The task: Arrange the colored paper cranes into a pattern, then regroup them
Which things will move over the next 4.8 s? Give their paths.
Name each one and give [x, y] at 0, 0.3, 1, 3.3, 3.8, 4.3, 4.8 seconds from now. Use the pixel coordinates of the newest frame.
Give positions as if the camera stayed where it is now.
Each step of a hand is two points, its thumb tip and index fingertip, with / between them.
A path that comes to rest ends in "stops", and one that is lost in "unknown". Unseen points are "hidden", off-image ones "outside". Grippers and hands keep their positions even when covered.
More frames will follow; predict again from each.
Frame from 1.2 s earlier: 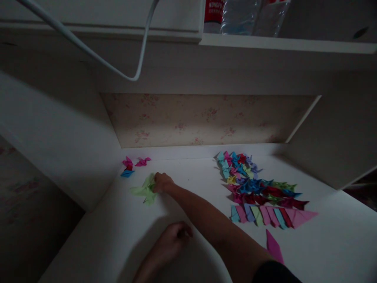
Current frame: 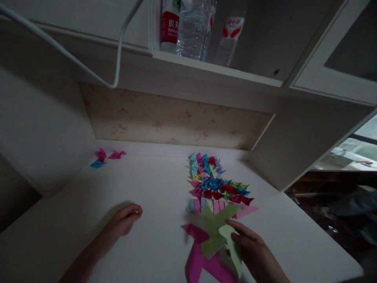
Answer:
large light green paper cranes: [220, 229] [237, 246] [230, 245] [224, 247] stops
blue paper crane: [97, 164] [97, 164] [97, 164] [100, 165] [144, 192] [175, 211] [177, 217]
left hand: [142, 213]/[140, 215] [143, 213]/[141, 214] [145, 212]/[141, 215] [106, 166]/[102, 166] [141, 200]/[140, 196] [170, 214]/[167, 207] [172, 215]/[169, 219]
right hand: [231, 233]/[224, 222] [255, 250]/[244, 241] [239, 245]/[232, 239] unknown

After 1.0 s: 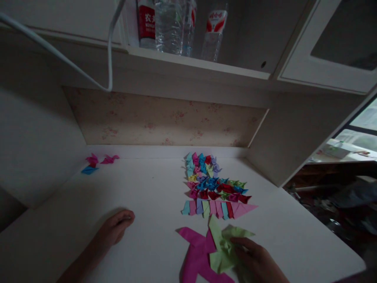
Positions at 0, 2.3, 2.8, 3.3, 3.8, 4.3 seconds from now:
blue paper crane: [90, 170] [89, 171] [133, 198] [167, 215] [169, 221] [170, 224]
left hand: [135, 219]/[132, 222] [95, 172]/[91, 173] [129, 207]/[130, 202] [161, 219]/[158, 212] [163, 221]/[161, 225] [162, 223]/[163, 222]

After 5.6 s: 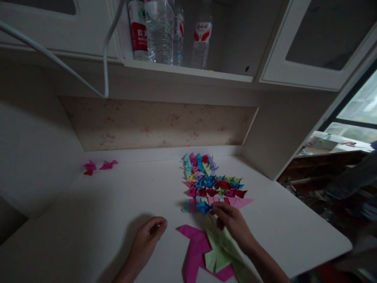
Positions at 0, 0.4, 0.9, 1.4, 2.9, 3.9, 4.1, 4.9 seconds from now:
blue paper crane: [204, 208] [248, 180] stops
magenta paper crane: [108, 165] [108, 165] [108, 165] [108, 165] [133, 178] [165, 213] [167, 212] [164, 209]
left hand: [168, 222]/[167, 225] [172, 224]/[171, 230] [170, 219]/[169, 228] [135, 206]/[126, 220] [126, 207]/[120, 217] [166, 218]/[170, 217] [169, 220]/[171, 216] [164, 216]/[163, 211]
right hand: [213, 207]/[211, 208] [256, 182]/[254, 180] unknown

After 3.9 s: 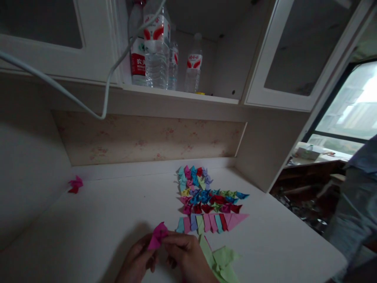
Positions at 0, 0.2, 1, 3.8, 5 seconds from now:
magenta paper crane: [158, 236] [160, 235] [157, 230] [210, 172] [210, 172]
red paper crane: [74, 190] [74, 190] [74, 190] [74, 190] [90, 180]
left hand: [159, 243]/[163, 240] [162, 245]/[164, 240] [156, 240]/[156, 234] unknown
right hand: [167, 249]/[157, 253] [170, 254]/[157, 255] [186, 228]/[180, 228] [218, 171]/[218, 169] unknown

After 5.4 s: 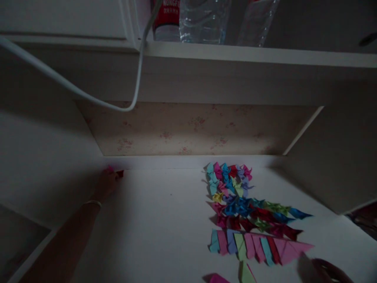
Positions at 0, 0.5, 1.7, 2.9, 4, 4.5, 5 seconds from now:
red paper crane: [125, 172] [134, 172] [311, 226] [298, 223] [298, 223] [298, 223] hidden
magenta paper crane: [109, 171] [109, 171] [109, 171] [109, 171] hidden [178, 193] [265, 186]

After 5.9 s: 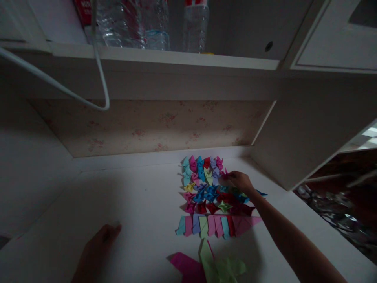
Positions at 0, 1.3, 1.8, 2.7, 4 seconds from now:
right hand: [229, 176]/[226, 176] [237, 179]/[225, 176] [237, 178]/[225, 177] [249, 184]/[239, 182] outside

